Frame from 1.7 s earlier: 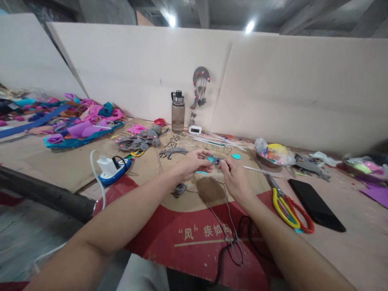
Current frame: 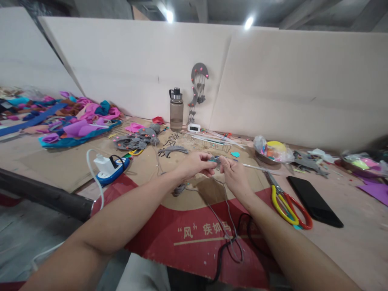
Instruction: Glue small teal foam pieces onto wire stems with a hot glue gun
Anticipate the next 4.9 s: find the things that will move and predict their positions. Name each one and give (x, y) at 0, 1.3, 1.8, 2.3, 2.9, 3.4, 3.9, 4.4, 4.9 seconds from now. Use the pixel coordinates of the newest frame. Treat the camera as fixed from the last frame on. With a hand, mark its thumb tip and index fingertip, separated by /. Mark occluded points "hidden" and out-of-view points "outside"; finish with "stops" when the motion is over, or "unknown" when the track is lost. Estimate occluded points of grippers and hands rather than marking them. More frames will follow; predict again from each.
left hand: (219, 165)/(215, 167) (217, 163)/(214, 165) (216, 163)/(215, 164) (213, 161)/(213, 163) (217, 164)/(215, 166) (215, 161)/(213, 162) (215, 163)/(213, 163) (218, 166)/(216, 167) (212, 159)/(211, 162)
right hand: (221, 156)/(222, 173) (218, 162)/(221, 169) (217, 160)/(220, 166) (216, 161)/(217, 166) (218, 162)/(221, 167) (216, 159)/(219, 165) (215, 160)/(218, 166) (218, 164)/(221, 169) (215, 161)/(217, 164)

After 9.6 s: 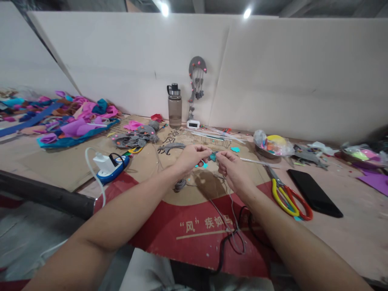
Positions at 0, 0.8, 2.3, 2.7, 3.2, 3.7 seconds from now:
small teal and grey foam piece on a grey cord: (213, 157) (213, 157) (201, 143) (195, 137) (196, 138) (199, 140)
blue hot glue gun: hidden hidden (229, 160) (229, 160) (229, 161) (234, 146)
left hand: (212, 152)/(211, 156) (212, 152)/(211, 156) (202, 139)/(199, 144) (195, 133)/(192, 137) (196, 135)/(194, 137) (198, 138)/(195, 140)
right hand: (215, 154)/(219, 159) (215, 155)/(219, 158) (209, 169)/(206, 170) (235, 152)/(231, 153) (236, 157)/(239, 162) (230, 157)/(231, 156)

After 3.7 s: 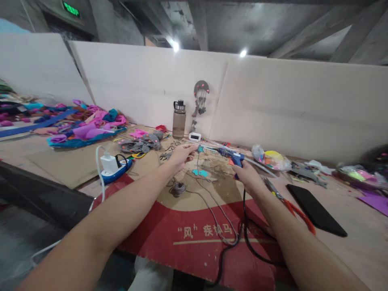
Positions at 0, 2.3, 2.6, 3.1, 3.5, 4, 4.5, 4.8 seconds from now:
small teal and grey foam piece on a grey cord: (201, 149) (203, 150) (203, 150) (201, 149) (204, 151) (212, 156) stops
blue hot glue gun: (233, 156) (224, 154) (224, 154) (227, 153) (232, 164) (237, 170) hidden hidden
left hand: (200, 147)/(197, 149) (202, 147)/(200, 149) (202, 147)/(200, 149) (200, 147)/(198, 149) (202, 148)/(200, 150) (212, 156)/(213, 157) (214, 154)/(212, 158) (213, 155)/(210, 159)
right hand: (229, 166)/(231, 166) (219, 165)/(222, 159) (218, 166)/(221, 161) (221, 165)/(225, 158) (229, 170)/(238, 173) (211, 161)/(221, 158) (215, 161)/(216, 161) (215, 161)/(215, 164)

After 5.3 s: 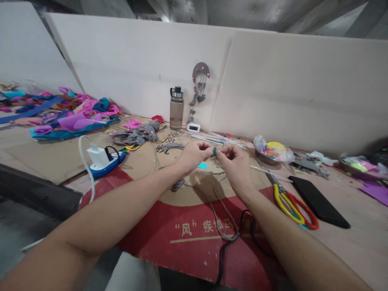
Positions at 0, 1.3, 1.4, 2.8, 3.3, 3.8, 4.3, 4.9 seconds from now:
small teal and grey foam piece on a grey cord: (215, 151) (219, 155) (219, 156) (219, 155) (217, 153) (204, 143) (208, 145) (203, 140)
blue hot glue gun: (237, 163) (237, 163) (237, 163) (237, 163) (237, 163) (237, 163) (240, 151) (240, 134)
left hand: (214, 151)/(213, 152) (216, 154)/(217, 154) (219, 157)/(217, 155) (221, 155)/(217, 156) (216, 153)/(213, 155) (205, 142)/(200, 144) (208, 147)/(206, 145) (205, 140)/(201, 142)
right hand: (218, 151)/(221, 154) (220, 155)/(224, 158) (220, 154)/(224, 158) (219, 153)/(225, 160) (217, 153)/(219, 158) (237, 153)/(238, 155) (235, 161)/(237, 160) (235, 151)/(243, 142)

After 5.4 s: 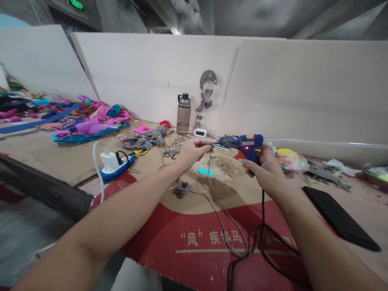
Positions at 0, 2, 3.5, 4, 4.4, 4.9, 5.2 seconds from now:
small teal and grey foam piece on a grey cord: (211, 147) (212, 151) (224, 168) (224, 169) (222, 162) (224, 165) (224, 165)
left hand: (212, 147)/(211, 148) (212, 149)/(210, 148) (224, 165)/(224, 165) (223, 167)/(223, 166) (221, 159)/(220, 160) (223, 164)/(224, 163) (224, 164)/(223, 164)

